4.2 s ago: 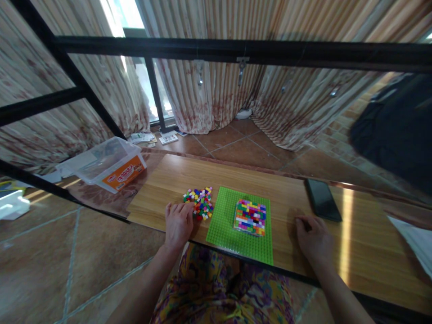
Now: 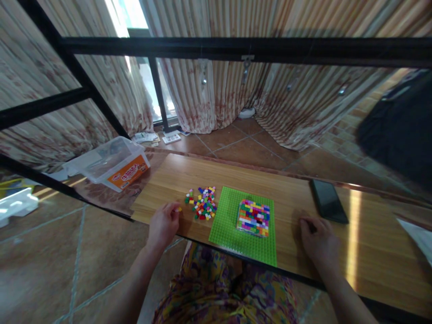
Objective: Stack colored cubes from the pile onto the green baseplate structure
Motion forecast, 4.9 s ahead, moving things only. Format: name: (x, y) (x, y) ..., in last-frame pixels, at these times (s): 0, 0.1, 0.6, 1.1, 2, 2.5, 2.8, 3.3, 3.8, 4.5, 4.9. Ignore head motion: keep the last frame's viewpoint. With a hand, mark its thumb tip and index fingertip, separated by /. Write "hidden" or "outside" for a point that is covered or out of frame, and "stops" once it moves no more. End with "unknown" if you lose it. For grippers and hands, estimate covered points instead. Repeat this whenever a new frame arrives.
left hand: (176, 212)/(180, 207) (177, 212)/(182, 208) (182, 211)/(185, 211) (193, 206)/(194, 203) (207, 220)/(211, 218) (206, 222)/(209, 221) (212, 220)/(206, 218) (207, 217)/(206, 215) (204, 220)/(206, 215) (201, 212)/(202, 209) (198, 203)/(197, 203)

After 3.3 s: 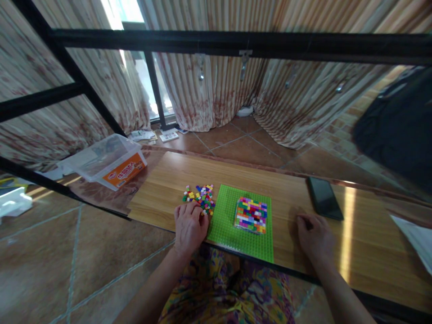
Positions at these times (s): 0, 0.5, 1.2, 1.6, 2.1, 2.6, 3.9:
left hand: (205, 215)/(204, 213) (201, 218)/(204, 213) (199, 210)/(199, 207) (195, 201)/(195, 201) (190, 198)/(192, 198) (191, 193)/(194, 194) (198, 201)/(199, 200)

